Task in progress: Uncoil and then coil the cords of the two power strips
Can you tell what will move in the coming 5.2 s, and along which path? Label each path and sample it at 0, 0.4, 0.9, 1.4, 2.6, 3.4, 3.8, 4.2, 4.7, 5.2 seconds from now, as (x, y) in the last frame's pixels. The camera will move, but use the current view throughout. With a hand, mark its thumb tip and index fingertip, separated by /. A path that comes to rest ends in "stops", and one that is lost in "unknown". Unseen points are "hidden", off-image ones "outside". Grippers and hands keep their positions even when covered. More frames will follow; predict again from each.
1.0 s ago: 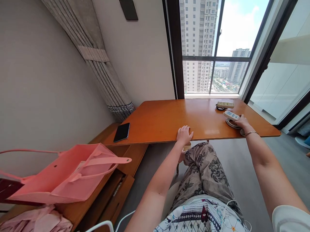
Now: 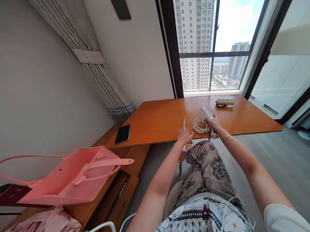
white power strip with white cord: (207, 113) (207, 113) (218, 110) (253, 114) (255, 112) (267, 116) (259, 115) (256, 114) stops
left hand: (193, 132)/(191, 121) (193, 133)/(193, 124) (182, 122)/(182, 125) unknown
right hand: (205, 119)/(211, 116) (204, 117)/(210, 116) (215, 111)/(218, 115) (251, 112)/(250, 115) (253, 114)/(253, 114) (260, 115)/(265, 116) (250, 117)/(258, 116) (239, 122)/(240, 120) (234, 124)/(234, 125) (233, 117)/(234, 118)

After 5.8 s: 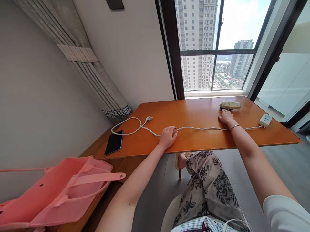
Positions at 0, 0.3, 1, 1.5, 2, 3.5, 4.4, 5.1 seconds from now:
cream power strip with black cord: (231, 106) (231, 106) (229, 111) (215, 120) (213, 121) (274, 130) (277, 131) (282, 131)
left hand: (177, 132)/(177, 130) (176, 132)/(177, 130) (179, 131)/(180, 128) (202, 124)/(201, 125) (204, 130)/(201, 129) (137, 122)/(143, 125) (152, 125)/(153, 126) (158, 132)/(161, 127)
right hand: (219, 116)/(222, 112) (217, 115)/(222, 110) (218, 111)/(217, 111) (198, 132)/(196, 130) (213, 125)/(209, 115) (272, 132)/(270, 123) (277, 125)/(273, 125) (234, 132)/(229, 126)

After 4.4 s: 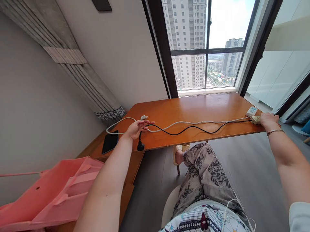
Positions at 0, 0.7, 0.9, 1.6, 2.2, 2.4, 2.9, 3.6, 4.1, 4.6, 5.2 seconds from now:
white power strip with white cord: (252, 111) (252, 111) (252, 111) (252, 111) (231, 115) (225, 116) (210, 118) (209, 121) (208, 121) (200, 120) hidden
cream power strip with black cord: (260, 120) (264, 120) (264, 120) (264, 120) (240, 122) (232, 122) (222, 124) (215, 128) (213, 129) (206, 128) (196, 128)
left hand: (147, 123)/(148, 123) (154, 129)/(156, 124) (158, 130)/(162, 126) (173, 133)/(172, 123) (167, 117)/(169, 120) (174, 112)/(175, 119) (191, 105)/(194, 105) (199, 112)/(199, 116) (198, 116)/(198, 117) (196, 117)/(193, 116) (189, 116)/(188, 116)
right hand: (262, 115)/(258, 116) (225, 124)/(221, 119) (223, 125)/(218, 120) (201, 123)/(201, 123) (195, 69)/(202, 76) (193, 46)/(196, 62) (184, 28)/(186, 50) (195, 32)/(195, 41) (197, 35)/(205, 47) outside (249, 36)/(245, 34)

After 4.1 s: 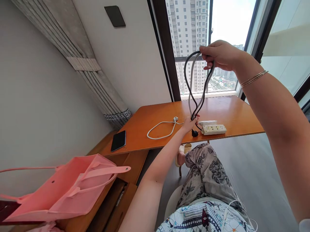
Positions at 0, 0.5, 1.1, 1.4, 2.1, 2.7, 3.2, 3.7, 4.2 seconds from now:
white power strip with white cord: (209, 122) (202, 121) hidden hidden hidden hidden hidden hidden hidden
cream power strip with black cord: (214, 130) (208, 129) (198, 130) (194, 138) (186, 140) (199, 142) (200, 141) (197, 149) (196, 143)
left hand: (199, 117)/(200, 118) (198, 117)/(194, 117) (191, 116)/(190, 117) (187, 115)/(187, 118) (182, 115)/(180, 118) (200, 116)/(198, 121) (207, 123)/(198, 124) (202, 129)/(198, 130) (194, 122)/(192, 125)
right hand: (198, 47)/(205, 56) (207, 3)/(209, 14) (245, 45)/(241, 44) (248, 77)/(241, 77) (231, 108)/(229, 106) unknown

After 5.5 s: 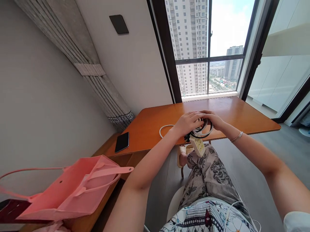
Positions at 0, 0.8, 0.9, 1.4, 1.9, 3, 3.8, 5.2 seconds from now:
cream power strip with black cord: (198, 146) (199, 146) (199, 146) (197, 146) (200, 145) (207, 150) (210, 145) (203, 136)
left hand: (201, 122)/(204, 122) (196, 122)/(199, 121) (196, 122)/(199, 121) (196, 121)/(198, 120) (196, 121)/(198, 120) (199, 122)/(197, 102) (196, 111)/(194, 110) (183, 119)/(182, 117)
right hand: (200, 117)/(198, 114) (199, 123)/(198, 115) (199, 123)/(197, 116) (200, 123)/(198, 120) (198, 123)/(198, 122) (198, 115)/(200, 118) (204, 102)/(202, 108) (202, 93)/(207, 97)

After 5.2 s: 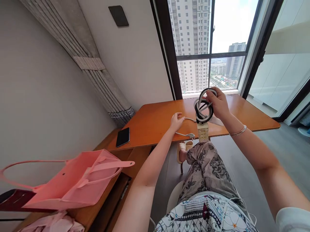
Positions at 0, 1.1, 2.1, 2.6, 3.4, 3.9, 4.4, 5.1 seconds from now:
white power strip with white cord: hidden (213, 129) (204, 125) (187, 120) (182, 120) (177, 125) (160, 122) (161, 119)
cream power strip with black cord: (203, 133) (196, 139) (188, 136) (178, 129) (174, 120) (170, 124) (152, 120) (155, 118)
left hand: (183, 116)/(182, 114) (206, 127)/(203, 123) (197, 123)/(189, 108) (185, 111)/(178, 105) (171, 119)/(177, 122) (169, 123)/(174, 123) (152, 117)/(155, 117) (165, 127)/(158, 114)
right hand: (203, 89)/(207, 93) (216, 84)/(218, 94) (201, 101)/(200, 96) (178, 123)/(183, 110) (177, 114)/(178, 113) (173, 118)/(173, 118) (176, 123)/(175, 122) (177, 126)/(175, 125)

